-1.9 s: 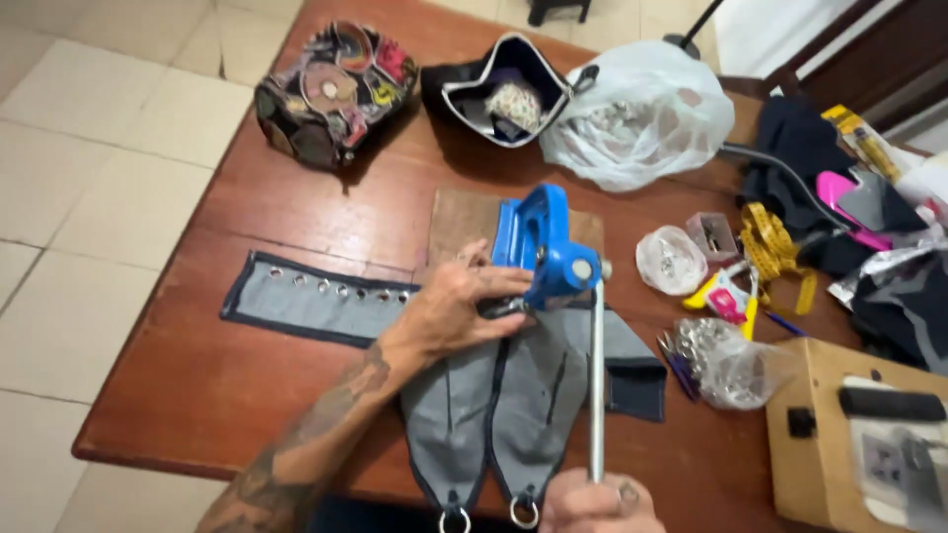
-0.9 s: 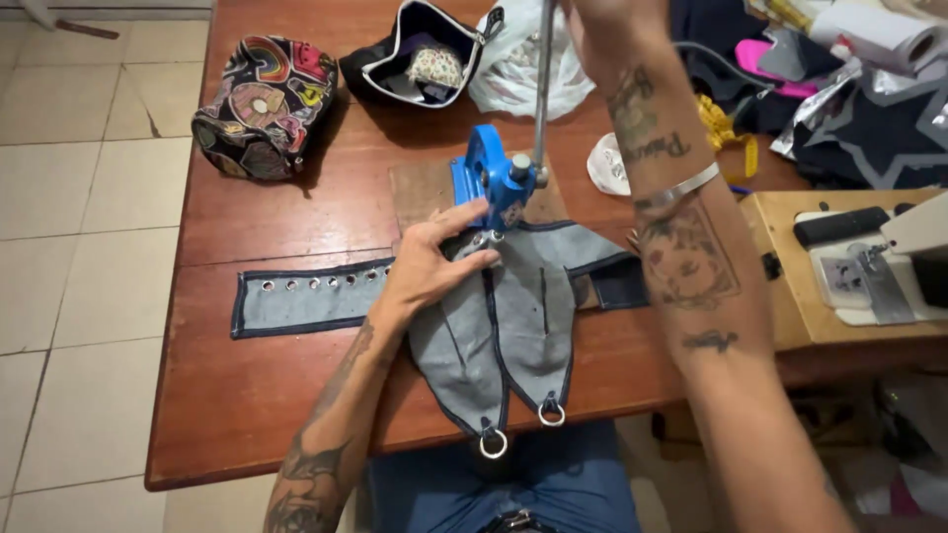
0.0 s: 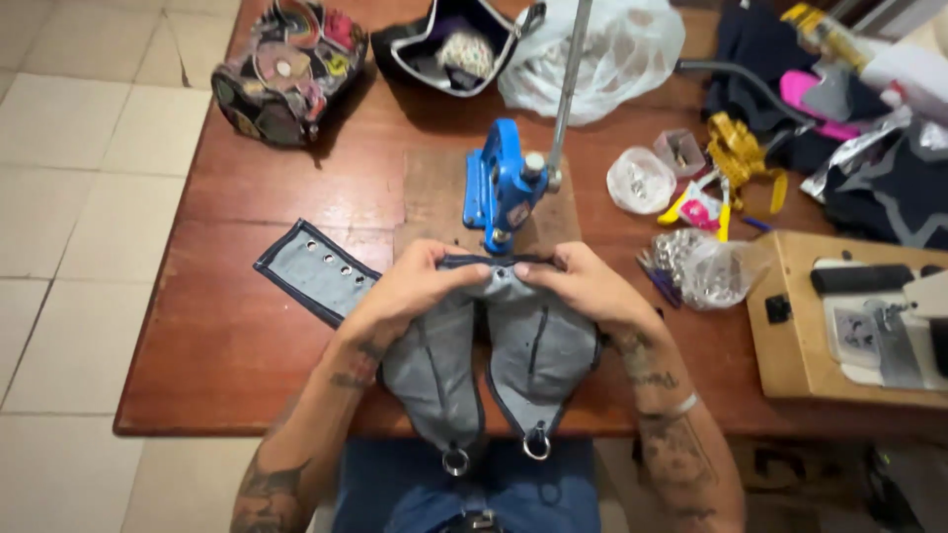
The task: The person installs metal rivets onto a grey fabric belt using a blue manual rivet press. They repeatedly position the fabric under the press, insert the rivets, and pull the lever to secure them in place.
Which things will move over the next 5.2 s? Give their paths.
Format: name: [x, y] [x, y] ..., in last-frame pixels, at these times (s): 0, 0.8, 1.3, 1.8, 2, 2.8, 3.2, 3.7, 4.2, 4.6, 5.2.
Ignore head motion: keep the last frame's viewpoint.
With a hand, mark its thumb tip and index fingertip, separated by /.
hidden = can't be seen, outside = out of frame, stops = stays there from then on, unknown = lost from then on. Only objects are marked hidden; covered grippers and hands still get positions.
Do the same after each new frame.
grey fabric belt with pockets: [481, 308] [494, 402] [498, 396] [495, 404] [496, 396] [494, 415] [475, 412] [478, 392] [498, 384] [489, 374] [455, 356]
left hand: [496, 272]/[492, 271] [515, 363]/[519, 359] [520, 362]/[524, 359] [515, 363]/[517, 371] [510, 362]/[511, 364] [508, 405]/[505, 394] [468, 406]/[460, 394] [393, 346]/[380, 354] [358, 349]/[346, 347] [349, 337]/[338, 334] [480, 322]/[480, 283]
right hand: [510, 271]/[504, 272] [512, 371]/[522, 359] [643, 316]/[644, 348] [506, 382]/[515, 381] [560, 388]/[552, 396] [524, 381]/[528, 382] [579, 378]/[581, 378] [584, 352]/[588, 353] [603, 344]/[604, 343] [588, 339]/[590, 335] [602, 322]/[600, 306]

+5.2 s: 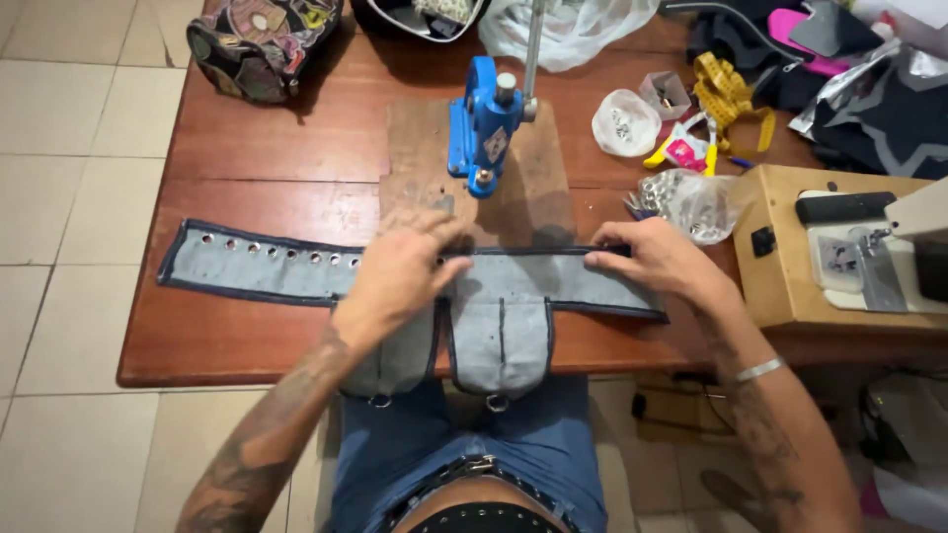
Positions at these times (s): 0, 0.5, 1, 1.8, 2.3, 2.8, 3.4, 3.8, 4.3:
purple-handled thread snips: [640, 212] [657, 209] [678, 208] [492, 256] [485, 252] [485, 251] [488, 257] [472, 243] [468, 243]
left hand: [470, 265]/[468, 226] [467, 282]/[468, 254] [467, 273]/[475, 255] [477, 273]/[465, 246] [477, 275]/[463, 245] [476, 273]/[463, 245] [484, 278]/[477, 251] stops
right hand: [591, 262]/[589, 247] [648, 233]/[658, 226] [698, 225]/[683, 225] [497, 304]/[514, 297] [493, 299]/[512, 301] [491, 297]/[516, 312] [493, 303]/[507, 292] [487, 293]/[500, 280] [490, 290]/[499, 282]

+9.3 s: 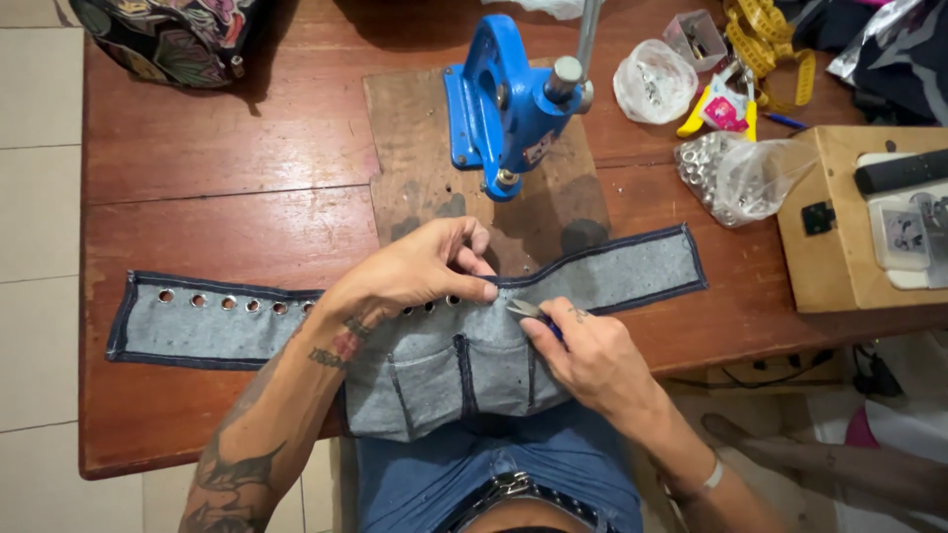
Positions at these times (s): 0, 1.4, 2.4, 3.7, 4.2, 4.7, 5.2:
purple-handled thread snips: [536, 314] [528, 311] [526, 300] [687, 208] stops
silver eyelet rivet: hidden hidden hidden hidden hidden [722, 155] [503, 176]
right hand: [526, 328]/[536, 317] [521, 322]/[531, 322] [526, 312]/[535, 302] [754, 203]/[757, 194] [748, 176]/[746, 165] [719, 149]/[734, 141] [501, 179]/[546, 130]

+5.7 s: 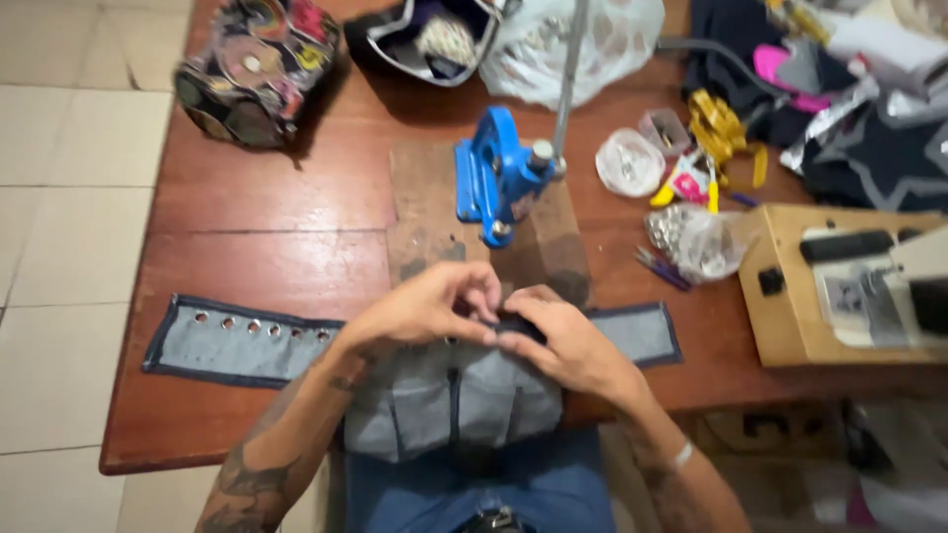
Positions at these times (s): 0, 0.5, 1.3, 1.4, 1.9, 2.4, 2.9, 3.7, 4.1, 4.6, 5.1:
grey fabric belt with pockets: [453, 370] [468, 332] [463, 265] [465, 265] [464, 265] [472, 275] stops
left hand: [497, 347]/[500, 313] [505, 300]/[502, 295] [485, 227]/[480, 229] [488, 227]/[483, 228] [494, 232]/[491, 227] [507, 235]/[507, 213] [502, 244]/[501, 212] [503, 242]/[502, 214] [506, 249]/[511, 217] [509, 248]/[513, 224] [510, 249]/[514, 225]
right hand: [502, 334]/[501, 308] [516, 280]/[512, 294] [502, 215]/[503, 225] [497, 215]/[501, 226] [506, 220]/[504, 223] [506, 217]/[500, 225] [507, 215]/[506, 220] [509, 219]/[513, 210] [513, 226]/[520, 214] [629, 175]/[624, 162] [639, 163]/[641, 158]

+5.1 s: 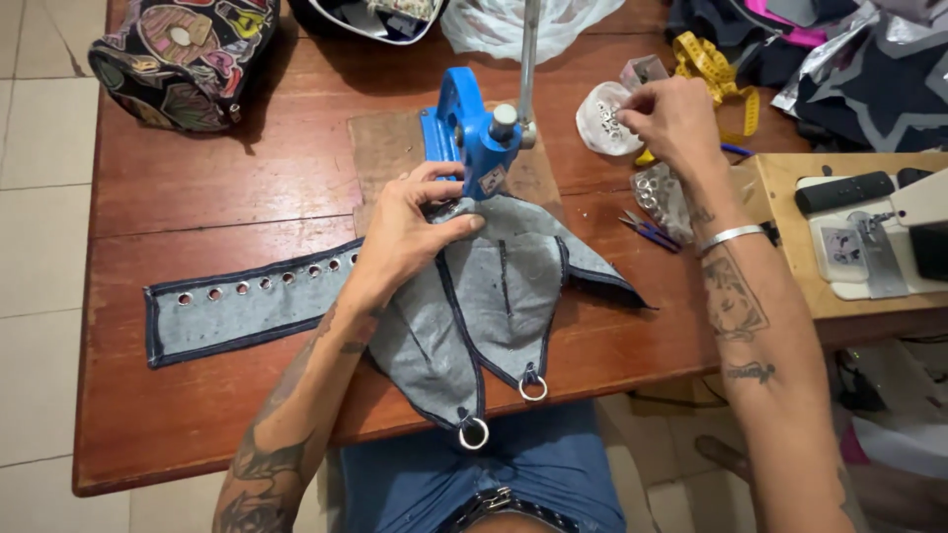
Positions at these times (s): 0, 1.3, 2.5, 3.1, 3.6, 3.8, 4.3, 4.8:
small silver rivet washer: hidden [616, 107] [491, 198] hidden hidden hidden [466, 202] [461, 203]
left hand: [481, 222]/[484, 196] [479, 226]/[481, 193] [475, 223]/[478, 190] [475, 223]/[478, 188] [454, 194]/[477, 190] [460, 194]/[476, 184] [460, 200]/[477, 185] [465, 218]/[474, 198]
right hand: [619, 115]/[621, 109] [613, 105]/[623, 126] [493, 181]/[519, 136] [470, 184]/[506, 167] [466, 179]/[524, 165] [467, 179]/[522, 164] [470, 207]/[512, 160] [461, 207]/[503, 144]

